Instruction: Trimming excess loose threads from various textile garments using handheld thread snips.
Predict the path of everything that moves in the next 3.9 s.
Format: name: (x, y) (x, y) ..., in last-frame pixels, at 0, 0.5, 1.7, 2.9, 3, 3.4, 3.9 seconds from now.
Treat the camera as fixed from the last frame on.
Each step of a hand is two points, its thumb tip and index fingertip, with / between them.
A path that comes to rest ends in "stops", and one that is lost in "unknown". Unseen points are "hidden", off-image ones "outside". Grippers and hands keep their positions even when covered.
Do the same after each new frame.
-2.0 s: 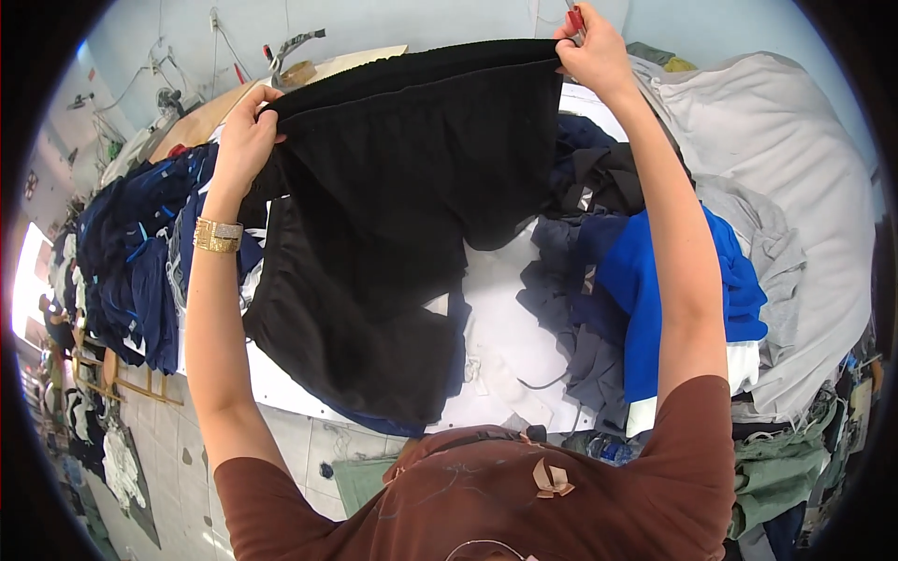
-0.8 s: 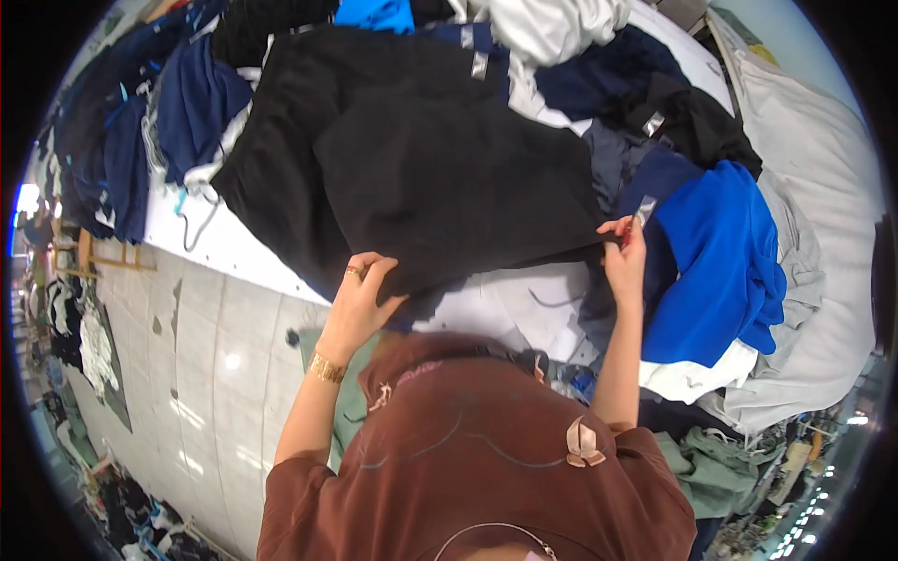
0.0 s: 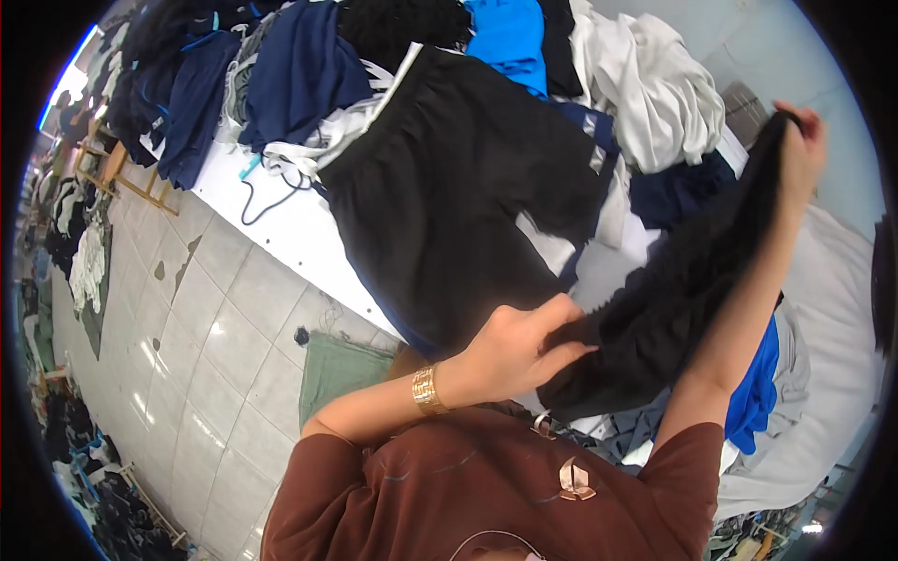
black shorts: (673, 295) (443, 188) (484, 195) stops
red-handled thread snips: (536, 120) (431, 30) hidden hidden hidden hidden (731, 256)
left hand: (581, 345)/(573, 329) (380, 206)/(369, 233) (390, 204)/(397, 198) (418, 128)/(411, 91) (408, 117)/(402, 85) (416, 123)/(408, 80) (400, 202)/(382, 176)
right hand: (786, 114)/(789, 107) (434, 45)/(450, 28) (539, 223)/(542, 235) (522, 327)/(522, 326) (517, 330)/(514, 329) (638, 304)/(629, 304) (726, 256)/(727, 255)

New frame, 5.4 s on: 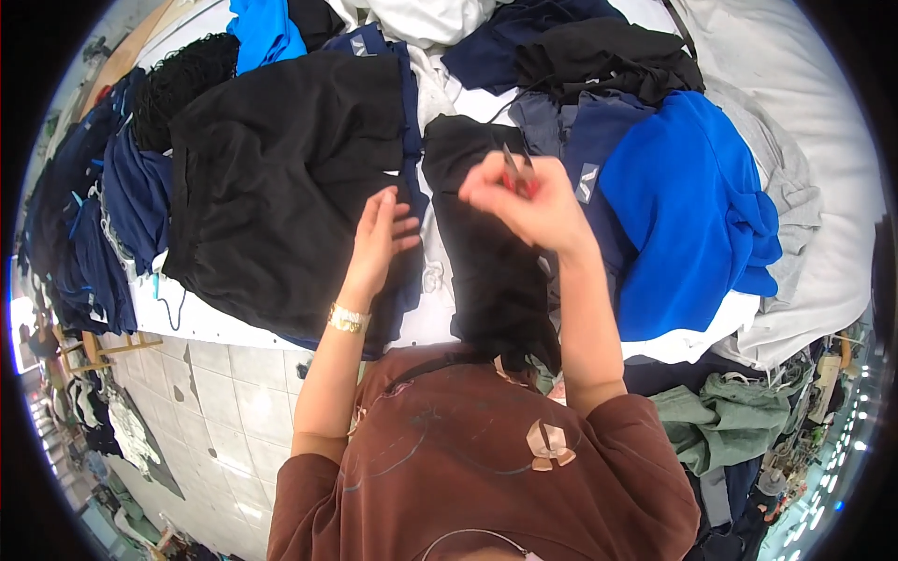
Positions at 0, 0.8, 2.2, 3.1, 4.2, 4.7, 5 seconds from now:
black shorts: (491, 259) (451, 280) (395, 298) (395, 299) (424, 280) stops
red-handled thread snips: (519, 171) (515, 230) (514, 253) (491, 222) hidden hidden (512, 209)
left hand: (389, 196)/(396, 190) (415, 237)/(416, 217) (328, 312)/(299, 286) (355, 284)/(342, 260) (369, 243)/(373, 255) (396, 307)/(378, 289) (372, 335)/(362, 315)
right hand: (470, 192)/(465, 192) (475, 241)/(464, 236) (502, 259)/(501, 246) (470, 225)/(476, 246) (483, 211)/(461, 221) (488, 208)/(474, 223) (497, 213)/(488, 219)

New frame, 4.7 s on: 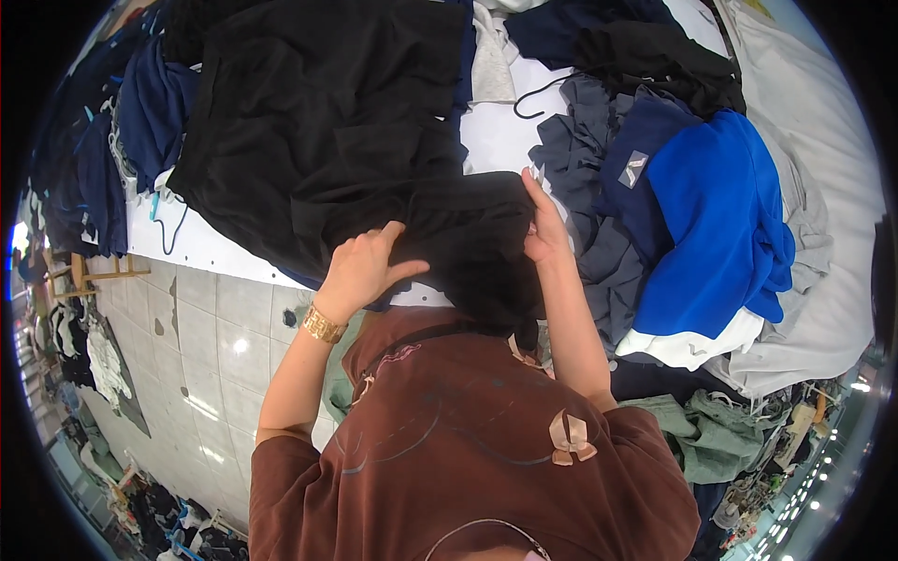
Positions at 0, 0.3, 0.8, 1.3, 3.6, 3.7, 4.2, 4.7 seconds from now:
black shorts: (452, 231) (452, 232) (446, 241) (447, 229) (439, 239) (439, 238) (438, 202) (428, 169)
red-handled thread snips: hidden (547, 179) (548, 184) (575, 180) hidden hidden (637, 110) (634, 67)
left hand: (412, 257)/(396, 235) (382, 283)/(375, 259) (403, 302)/(391, 313) (362, 261)/(381, 238) (313, 265)/(321, 229) (304, 259)/(311, 227) (279, 172)/(281, 163) (248, 96)/(284, 103)
right hand: (523, 173)/(506, 186) (531, 179)/(522, 184) (536, 202)/(527, 180) (559, 193)/(556, 176) (550, 231)/(543, 227) (559, 227)/(550, 227) (610, 111)/(595, 118) (606, 76)/(583, 53)

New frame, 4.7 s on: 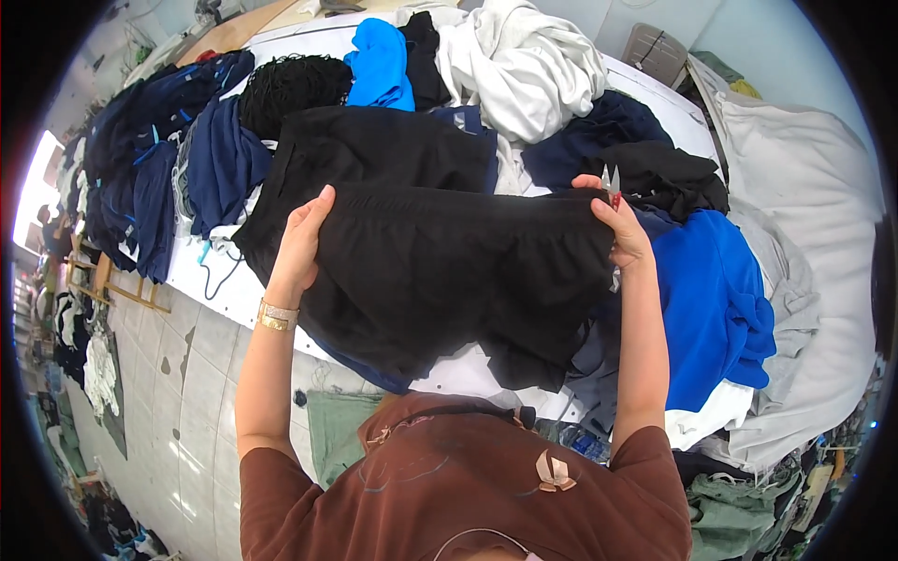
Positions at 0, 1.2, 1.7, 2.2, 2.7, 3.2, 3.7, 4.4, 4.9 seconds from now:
black shorts: (456, 273) (458, 271) (478, 305) (510, 293) (523, 294) (487, 300) (468, 306) (463, 309) (459, 309)
red-handled thread snips: (613, 191) (606, 173) (543, 195) (611, 188) (628, 188) (576, 231) (509, 264) (496, 276) (496, 277)
left hand: (328, 188)/(352, 203) (320, 192)/(345, 205) (441, 278)/(442, 247) (464, 270)/(460, 255) (483, 279)/(478, 266) (435, 233)/(439, 222) (457, 274)/(442, 244) (450, 268)/(450, 239) (443, 258)/(453, 238)
right hand: (590, 201)/(576, 183) (584, 184)/(568, 164) (520, 233)/(501, 205) (589, 205)/(577, 176) (611, 209)/(592, 172) (547, 223)/(544, 219) (483, 258)/(483, 249) (476, 273)/(478, 264) (476, 269)/(478, 260)

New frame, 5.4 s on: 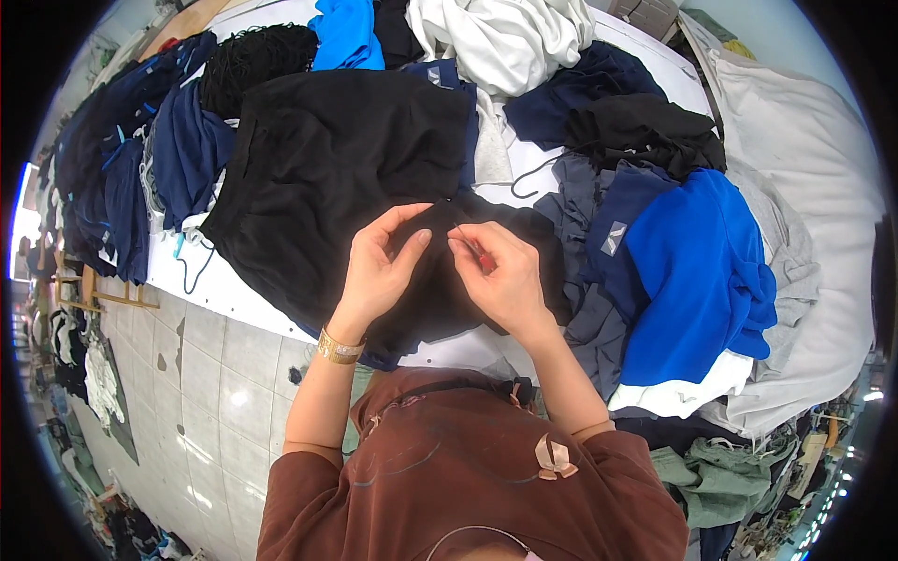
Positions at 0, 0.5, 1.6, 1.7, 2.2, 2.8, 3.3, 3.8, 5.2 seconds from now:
red-handled thread snips: (478, 252) (444, 259) (492, 226) (509, 218) (469, 244) (465, 251) (469, 239) (465, 255) (467, 252)
left hand: (428, 235)/(432, 211) (433, 237)/(433, 216) (442, 241)/(451, 229) (439, 241)/(445, 226) (436, 257)/(446, 221) (436, 265)/(452, 229) (439, 266)/(457, 232) (437, 267)/(456, 231) (426, 265)/(454, 218)
right hand: (457, 247)/(461, 235) (454, 265)/(456, 249) (463, 242)/(464, 243) (481, 231)/(474, 234) (468, 255)/(478, 238) (467, 262)/(476, 239) (465, 259)/(474, 235) (464, 271)/(471, 246) (463, 263)/(482, 249)

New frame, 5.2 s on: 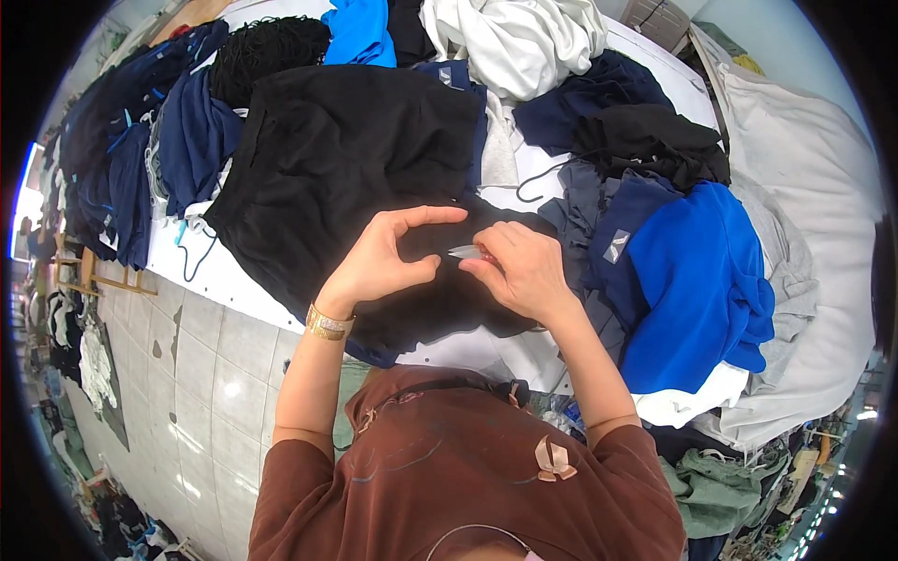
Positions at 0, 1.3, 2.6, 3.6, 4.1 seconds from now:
red-handled thread snips: (471, 252) (466, 279) (471, 253) stops
right hand: (466, 263)/(486, 250) (466, 256)/(461, 247) (466, 267)/(484, 250) stops

